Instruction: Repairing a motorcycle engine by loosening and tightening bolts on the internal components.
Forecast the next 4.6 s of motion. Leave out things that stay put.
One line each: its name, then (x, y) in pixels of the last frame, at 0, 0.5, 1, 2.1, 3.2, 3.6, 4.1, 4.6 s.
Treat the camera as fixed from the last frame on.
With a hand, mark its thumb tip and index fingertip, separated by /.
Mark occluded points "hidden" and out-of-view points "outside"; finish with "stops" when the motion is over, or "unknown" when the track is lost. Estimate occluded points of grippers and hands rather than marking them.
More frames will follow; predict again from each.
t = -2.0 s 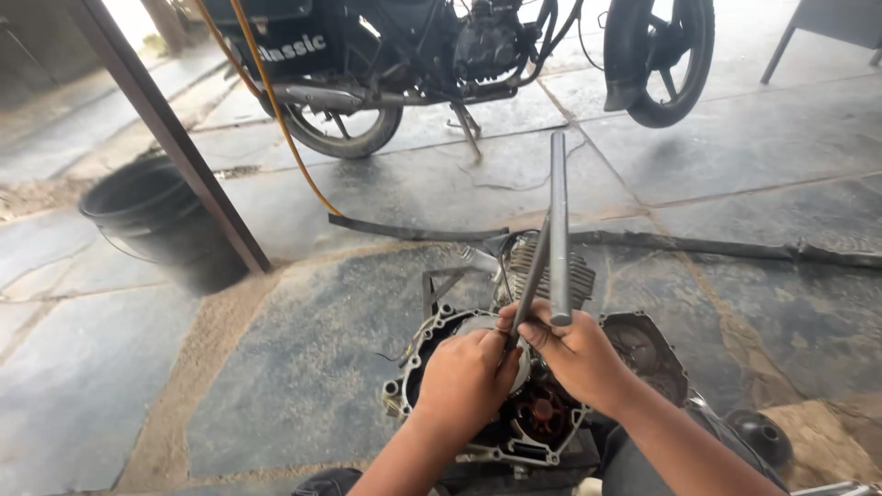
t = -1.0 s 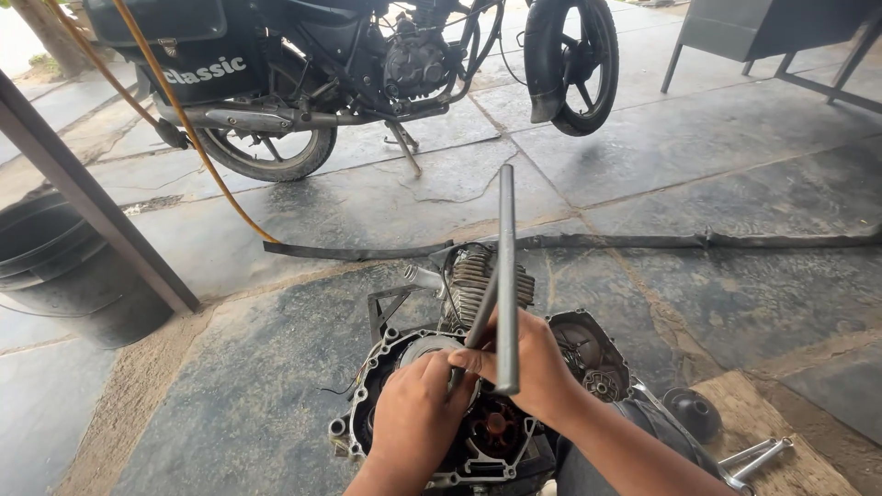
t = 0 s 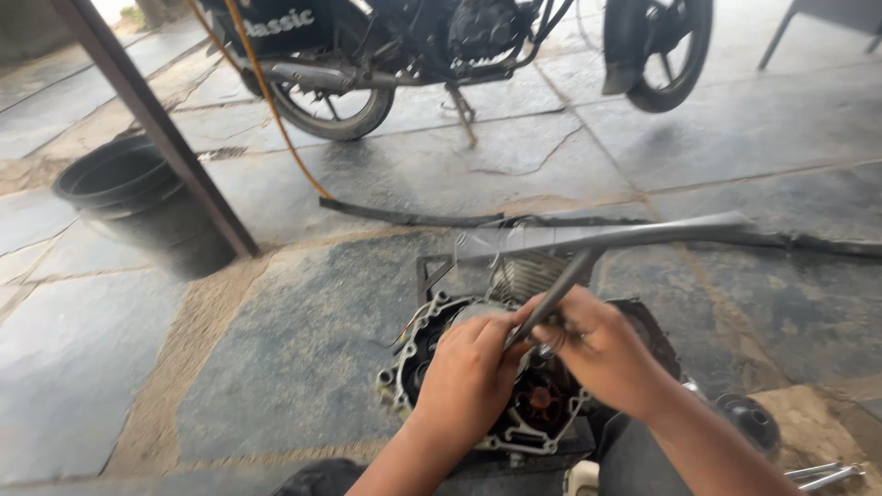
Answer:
steel T-handle socket wrench: (575, 267) (583, 274) (588, 267) (577, 282) hidden hidden (658, 230) (634, 273)
left hand: (516, 352)/(514, 328) (519, 348)/(509, 324) (526, 349)/(511, 331) (448, 329)/(440, 315) (436, 348)/(424, 333) (449, 345)/(448, 333) (498, 356)/(490, 331) (666, 386)/(659, 378)
right hand: (532, 330)/(523, 318) (511, 332)/(519, 322) (533, 330)/(521, 312) (604, 243)/(602, 210) unknown

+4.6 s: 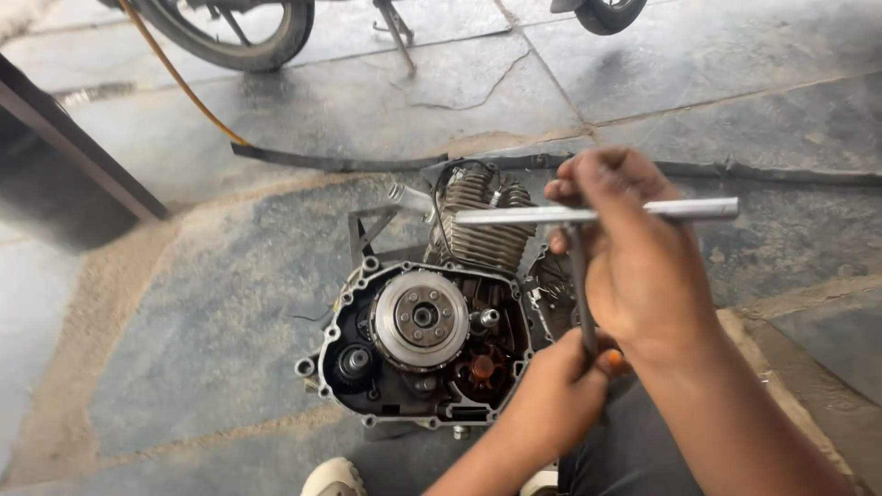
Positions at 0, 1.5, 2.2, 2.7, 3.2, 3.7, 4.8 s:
steel T-handle socket wrench: (577, 259) (471, 300) (451, 298) (460, 288) (441, 322) (457, 313) (518, 318)
left hand: (616, 370)/(607, 356) (557, 415)/(566, 399) (547, 411)/(555, 404) (559, 416)/(562, 404) (558, 419)/(562, 408) (556, 413)/(554, 403) (611, 487)/(616, 435)
right hand: (592, 173)/(574, 183) (478, 363)/(457, 298) (469, 364)/(439, 302) (475, 350)/(455, 285) (464, 362)/(433, 303) (467, 361)/(446, 304) (635, 463)/(631, 430)

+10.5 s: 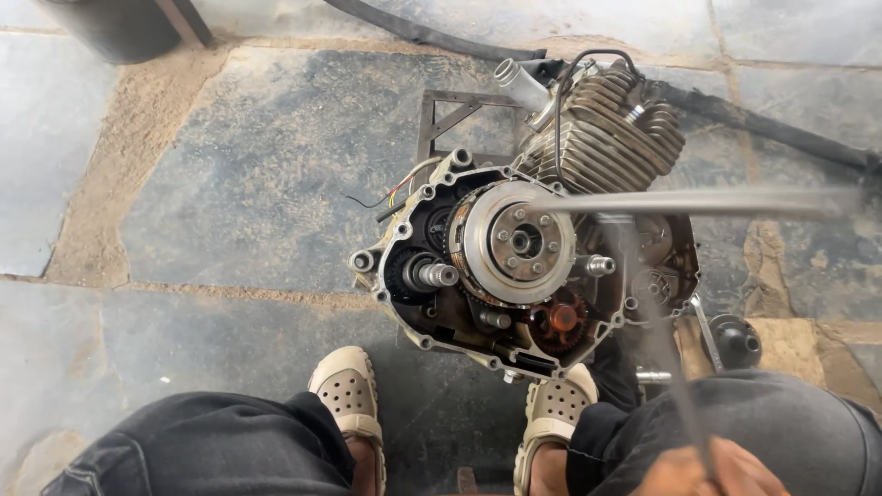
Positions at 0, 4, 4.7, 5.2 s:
left hand: (718, 464)/(743, 492) (728, 483)/(739, 493) (718, 469)/outside (720, 487)/(741, 487)
right hand: (736, 449)/(750, 459) (741, 483)/(731, 482) (728, 450)/(730, 440) (732, 444)/(734, 439)

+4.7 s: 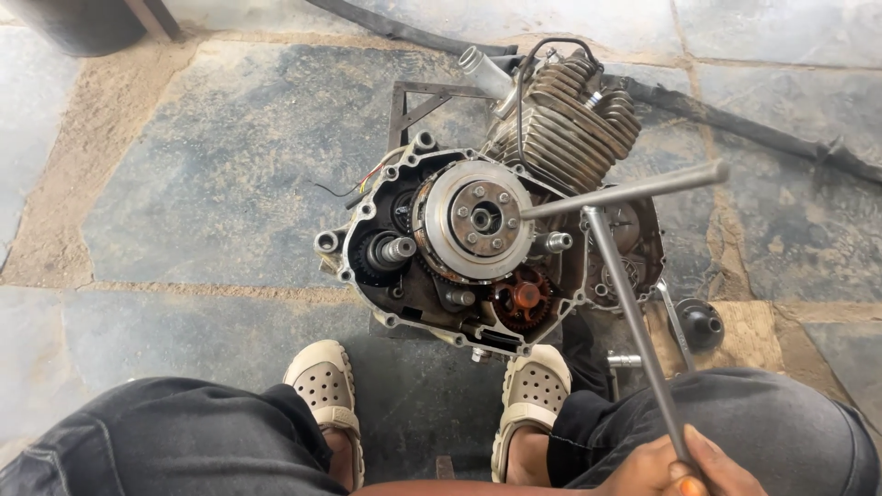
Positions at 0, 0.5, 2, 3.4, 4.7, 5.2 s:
steel T-handle socket wrench: (615, 269) (622, 272) (669, 242) hidden hidden (589, 270)
left hand: (696, 460)/(700, 490) (703, 482)/(720, 479) (699, 466)/(706, 469) unknown
right hand: (704, 440)/(706, 430) (712, 440)/(714, 434) (717, 440)/(717, 409) unknown

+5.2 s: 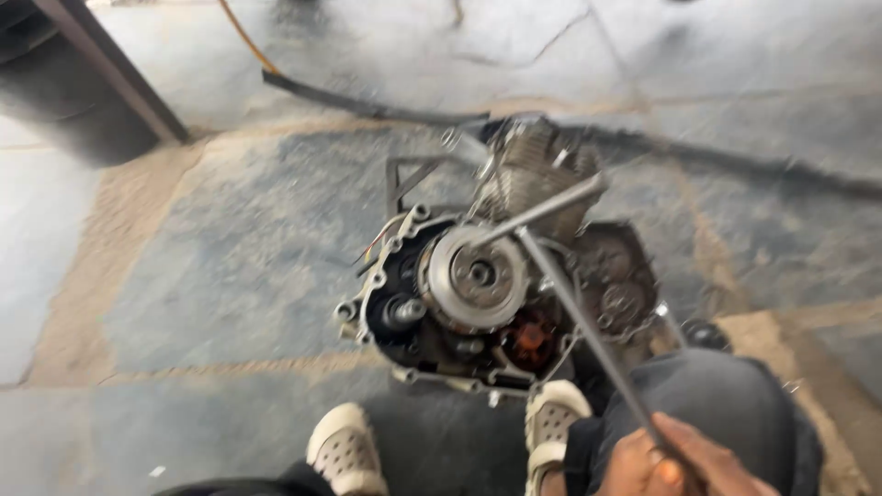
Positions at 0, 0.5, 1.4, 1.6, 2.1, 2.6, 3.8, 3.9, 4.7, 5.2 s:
steel T-handle socket wrench: (561, 287) (520, 326) (592, 309) (589, 310) (632, 260) (594, 242) (589, 249) (604, 247) (564, 259) (552, 258)
left hand: (664, 469)/(678, 451) (663, 475)/(697, 463) (687, 464)/(694, 470) (691, 468)/(696, 471) (659, 459)/(683, 466) (634, 443)/(675, 441) (633, 446)/(667, 459) (636, 447)/(668, 461) (622, 447)/(666, 451) (618, 449)/(651, 453)
right hand: (678, 457)/(665, 427) (693, 442)/(710, 466) (695, 459)/(699, 470) (697, 450)/(690, 461) (678, 450)/(680, 418) (658, 432)/(666, 396) (682, 457)/(675, 412) (686, 449)/(683, 410) (654, 418)/(657, 401) unknown

